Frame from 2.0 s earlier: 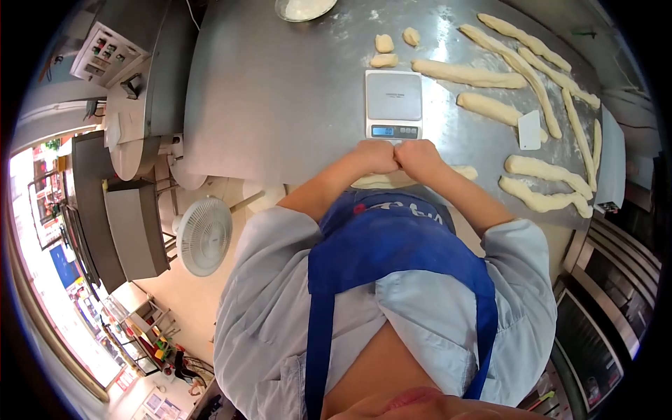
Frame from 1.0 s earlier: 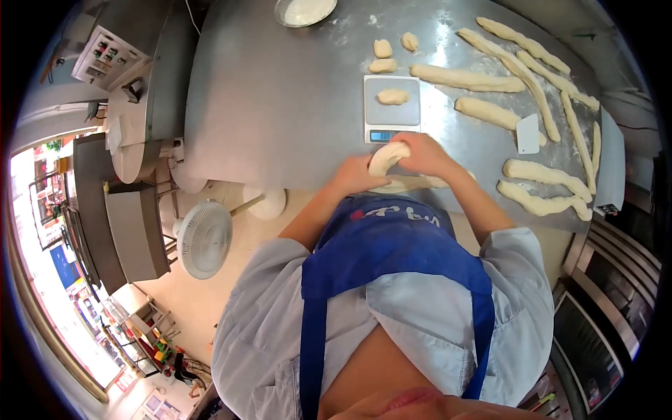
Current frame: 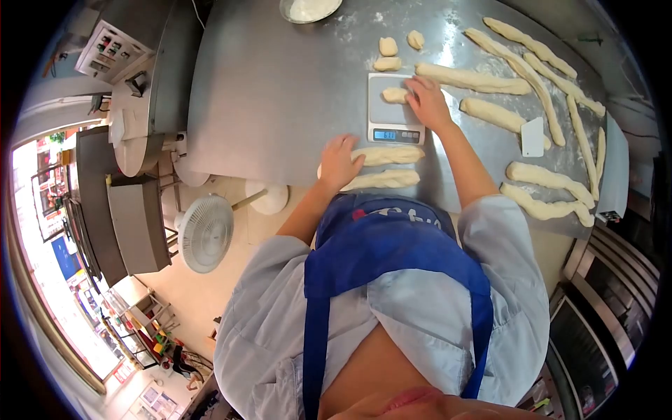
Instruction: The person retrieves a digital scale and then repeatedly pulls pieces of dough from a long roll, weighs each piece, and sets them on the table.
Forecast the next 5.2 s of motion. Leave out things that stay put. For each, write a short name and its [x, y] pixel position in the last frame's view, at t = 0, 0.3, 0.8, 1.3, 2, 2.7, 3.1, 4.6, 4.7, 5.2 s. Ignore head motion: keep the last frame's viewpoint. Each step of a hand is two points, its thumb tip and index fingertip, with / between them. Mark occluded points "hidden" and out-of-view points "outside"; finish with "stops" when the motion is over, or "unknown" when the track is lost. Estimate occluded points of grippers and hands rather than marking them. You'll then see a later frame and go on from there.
long dough roll: [352, 178] [363, 163] [363, 163] [363, 163] [352, 169] [328, 156] [331, 160] [338, 170] [359, 184] [368, 185]
small dough piece: [396, 96] [394, 117] [416, 135] [394, 104] [394, 104] [353, 61] stops
left hand: [361, 157]/[355, 139] [393, 126]/[388, 101] [410, 142]/[419, 125] [413, 165]/[417, 141] [399, 164]/[395, 153] [394, 170]/[385, 153] [389, 161]/[388, 149] [383, 168]/[373, 149] [390, 164]/[382, 149] [390, 182]/[391, 167]
right hand: [410, 90]/[410, 81] [399, 123]/[402, 119] [421, 137]/[424, 136] [446, 130]/[444, 134] [399, 169]/[398, 153] [354, 65]/[353, 57] [396, 172]/[391, 156] [384, 167]/[375, 148] [387, 167]/[380, 150] [403, 174]/[403, 171]

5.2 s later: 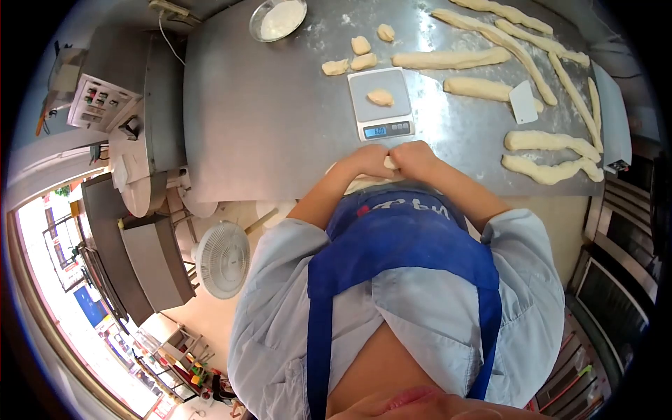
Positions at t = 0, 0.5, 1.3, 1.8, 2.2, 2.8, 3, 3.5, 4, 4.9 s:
long dough roll: [361, 183] [363, 181] [366, 170] [351, 178] [353, 182] [334, 160] [373, 174] [367, 168] [359, 176] [361, 185]
small dough piece: [380, 98] [380, 98] [333, 57] [330, 52] stops
small dough piece: hidden hidden hidden [392, 87] [392, 87] [392, 87] [392, 85] [330, 35] [323, 34] [323, 34]
small dough piece: hidden hidden hidden hidden hidden [351, 172] [341, 116] [320, 16] stops
left hand: [390, 177]/[388, 162] [383, 164]/[376, 159] [370, 168]/[365, 147] [371, 157]/[366, 147] [381, 180]/[380, 171] [375, 165]/[367, 160] [380, 163]/[375, 142] [365, 162]/[357, 143] [373, 154]/[369, 148] [383, 171]/[371, 164]
right hand: [400, 167]/[400, 164] [395, 166]/[398, 164] [336, 62]/[332, 52] [371, 158]/[358, 145] [396, 165]/[393, 160] [354, 186]/[351, 172] [366, 115]/[362, 92] [331, 31]/[331, 23] [375, 161]/[361, 144] [375, 178]/[371, 162]

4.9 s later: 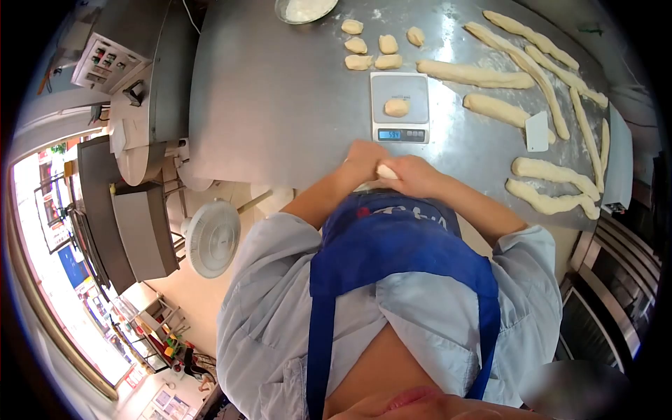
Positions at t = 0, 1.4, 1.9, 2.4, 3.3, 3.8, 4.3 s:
long dough roll: [366, 186] [384, 175] [372, 182] [392, 180] [379, 174] [388, 173] [391, 177]
small dough piece: [386, 171] [379, 22] stops
small dough piece: hidden hidden hidden [380, 119] [398, 102] stops
left hand: [389, 175]/[379, 165] [388, 164]/[390, 155] [396, 187]/[392, 183] [397, 168]/[391, 149] [373, 166]/[368, 150] [396, 179]/[394, 164] [390, 177]/[387, 159]
right hand: [383, 184]/[382, 166] [393, 168]/[384, 150] [401, 175]/[402, 171] [374, 135]/[372, 114] [375, 77]/[365, 67] [401, 172]/[397, 156] [411, 108]/[413, 103]

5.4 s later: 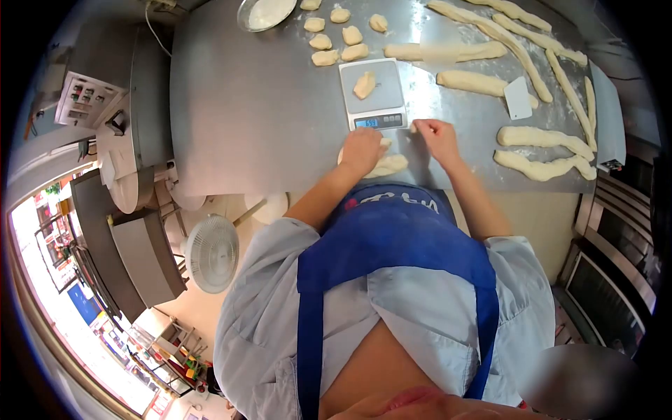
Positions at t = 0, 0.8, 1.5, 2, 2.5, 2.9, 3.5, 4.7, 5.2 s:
long dough roll: [382, 165] [373, 163] [373, 160] [371, 165] [364, 172] [363, 162] [371, 154] [335, 156] [363, 149]
small dough piece: [364, 85] [349, 61] outside stops
small dough piece: hidden hidden hidden hidden hidden hidden [371, 85] hidden [393, 72]
small dough piece: hidden hidden hidden hidden hidden hidden hidden [351, 83] [372, 69]
left hand: [387, 152]/[379, 139] [367, 158]/[365, 136] [369, 155]/[364, 142] [379, 159]/[374, 149] [365, 160]/[357, 154] [359, 157]/[347, 140] [367, 146]/[366, 140] [384, 163]/[371, 139] [364, 155]/[363, 141]
right hand: [418, 123]/[416, 124] [358, 68]/[348, 57] [361, 135]/[358, 126] [385, 156]/[382, 146] [377, 167]/[379, 163] [362, 111]/[353, 94] [388, 153]/[382, 140] [344, 93]/[339, 63] [402, 80]/[402, 72]

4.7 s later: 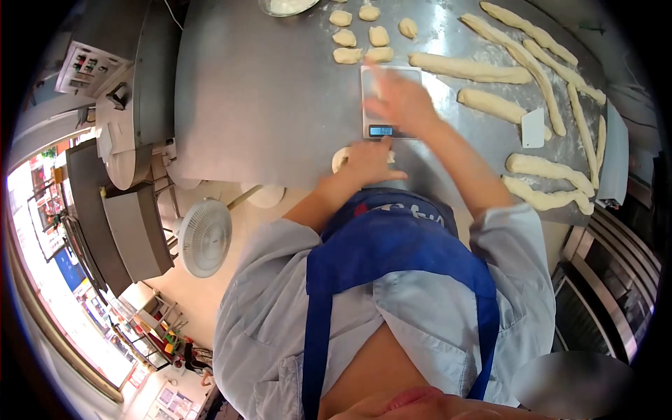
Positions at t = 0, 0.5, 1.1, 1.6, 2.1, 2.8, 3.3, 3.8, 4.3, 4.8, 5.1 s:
long dough roll: [344, 160] [373, 157] [376, 171] [355, 181] [349, 185] [375, 164] [350, 166] [376, 163] [376, 164] [376, 166] [370, 178]
small dough piece: hidden [418, 84] [445, 92] stops
small dough piece: [375, 90] [396, 76] [396, 76] [396, 76] [396, 76] [396, 76] [396, 76] [438, 97] [447, 133] stops
small dough piece: hidden hidden hidden hidden [373, 155] [394, 100] [394, 100] [394, 100] [394, 100] [394, 100] [382, 122]
left hand: [393, 174]/[383, 147] [374, 162]/[375, 149] [400, 168]/[399, 153] [394, 177]/[388, 172] [388, 165]/[389, 149] [388, 166]/[389, 153] [395, 165]/[387, 155] [372, 173]/[375, 153] [383, 165]/[378, 154] [378, 176]/[375, 159] [378, 156]/[368, 128]
right hand: [368, 103]/[367, 69] [427, 95]/[429, 87] [393, 165]/[385, 143] [391, 164]/[392, 161] [369, 165]/[367, 141] [392, 163]/[392, 156] [406, 117]/[410, 111] [448, 107]/[452, 102] [384, 171]/[375, 152] [412, 100]/[417, 93] [391, 136]/[394, 131]

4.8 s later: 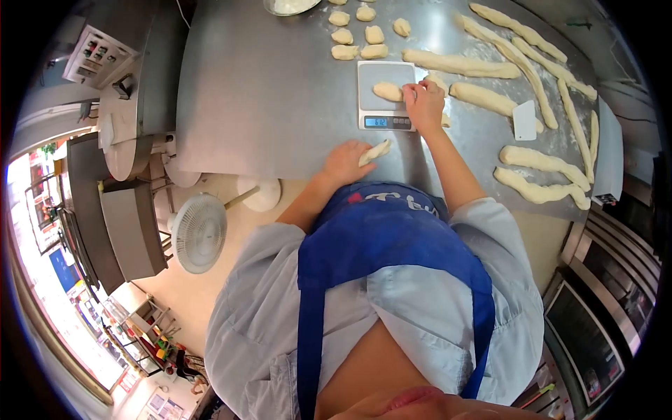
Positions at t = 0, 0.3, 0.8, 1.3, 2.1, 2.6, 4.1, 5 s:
long dough roll: [371, 154] [365, 164] hidden hidden [374, 155] [370, 156] [358, 150] [380, 159]
small dough piece: [387, 91] [376, 111] [388, 157] [377, 150] [475, 118] [472, 129] stops
left hand: [372, 165]/[370, 149] [372, 143]/[363, 114] [392, 170]/[395, 146] [375, 161]/[372, 149] [375, 160]/[364, 138] [380, 153]/[377, 143] [371, 153]/[362, 143] [376, 162]/[374, 142]
right hand: [405, 90]/[410, 85] [384, 123]/[388, 120] [389, 160]/[389, 153] [394, 138]/[395, 138] [468, 122]/[479, 111] [382, 154]/[368, 135] [365, 156]/[354, 139] [404, 102]/[408, 91]

